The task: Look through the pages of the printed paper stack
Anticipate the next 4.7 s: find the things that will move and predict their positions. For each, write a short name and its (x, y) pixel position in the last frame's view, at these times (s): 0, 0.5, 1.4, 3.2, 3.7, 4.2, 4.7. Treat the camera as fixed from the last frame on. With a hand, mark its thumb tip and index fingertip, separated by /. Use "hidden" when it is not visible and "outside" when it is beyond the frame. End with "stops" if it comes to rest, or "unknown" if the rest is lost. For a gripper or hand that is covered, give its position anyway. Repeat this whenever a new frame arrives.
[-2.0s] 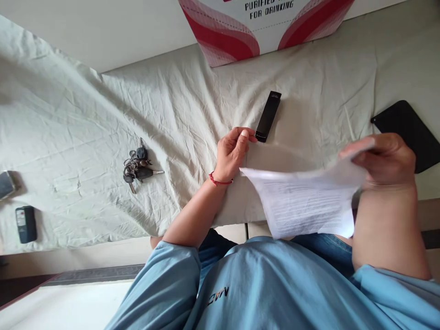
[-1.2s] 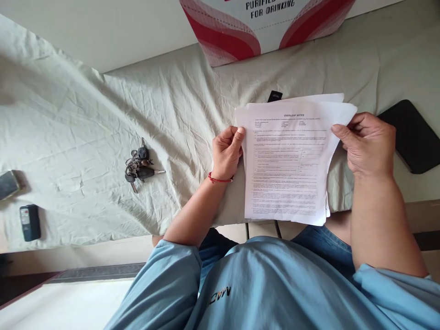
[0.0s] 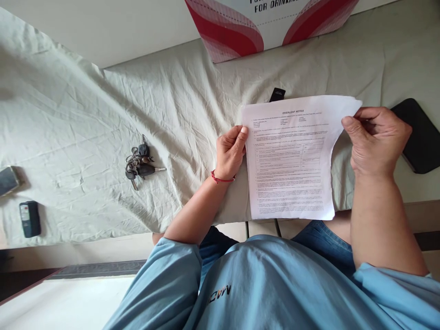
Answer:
stack of printed white papers: (291, 158) (290, 158) (289, 158) (303, 182) (304, 177) (300, 174) (295, 170)
black stapler: (277, 95) (277, 95) (277, 95) (277, 95) (275, 111) (273, 99) (273, 99)
left hand: (249, 124)/(244, 145) (247, 126)/(245, 144) (249, 125)/(244, 145) (249, 138)/(252, 125) (257, 140)/(269, 123) (244, 124)/(252, 128) (247, 128)/(253, 143)
right hand: (336, 117)/(344, 118) (339, 114)/(349, 116) (329, 122)/(334, 109) unknown

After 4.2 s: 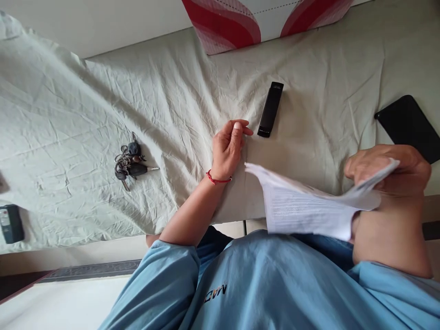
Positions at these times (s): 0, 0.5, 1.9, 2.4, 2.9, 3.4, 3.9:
stack of printed white papers: (298, 172) (293, 168) (294, 152) stops
left hand: (240, 121)/(248, 125) (244, 125)/(250, 141) (244, 123)/(244, 134) (244, 125)/(246, 128) (247, 124)/(243, 133) stops

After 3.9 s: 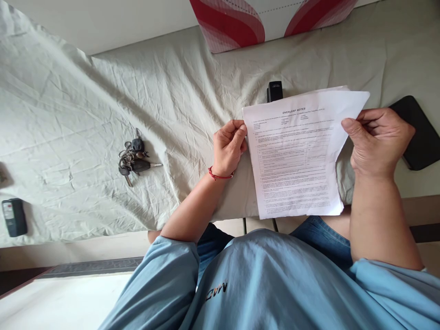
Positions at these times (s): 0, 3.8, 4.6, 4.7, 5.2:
stack of printed white papers: (296, 154) hidden (306, 153) stops
left hand: (246, 122)/(248, 131) (248, 102)/(253, 133) (264, 110)/(256, 128) (264, 111)/(257, 127) (263, 116)/(259, 126)

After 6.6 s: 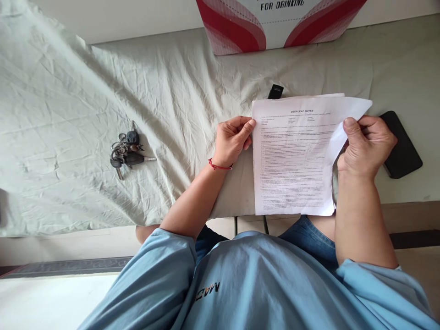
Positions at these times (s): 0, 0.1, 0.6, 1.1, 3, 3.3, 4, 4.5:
stack of printed white papers: (296, 155) (296, 155) (295, 155) (294, 154) hidden (301, 175) (288, 156) (289, 154)
black stapler: (276, 92) (276, 92) (276, 92) (276, 92) (270, 109) (270, 109) (275, 92) (275, 92)
left hand: (257, 118)/(256, 130) (257, 118)/(255, 130) (259, 116)/(254, 132) (259, 116)/(248, 133) (254, 128)/(264, 118) (252, 128)/(267, 120) (259, 121)/(246, 134) (258, 121)/(248, 133)
right hand: (342, 116)/(348, 123) (342, 116)/(348, 124) (338, 122)/(349, 112) (328, 123)/(332, 131) unknown

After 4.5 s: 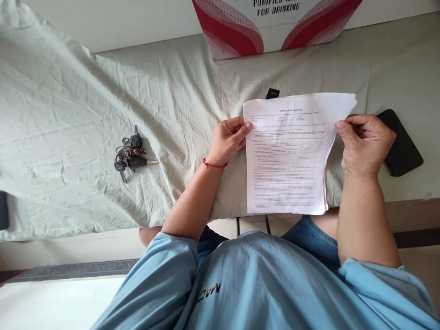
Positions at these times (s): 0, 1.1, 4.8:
black stapler: (273, 93) (273, 93) (270, 110)
left hand: (257, 123)/(248, 135) (261, 125)/(245, 138) (255, 132)/(269, 121)
right hand: (331, 120)/(338, 124) (347, 125)/(346, 126) unknown

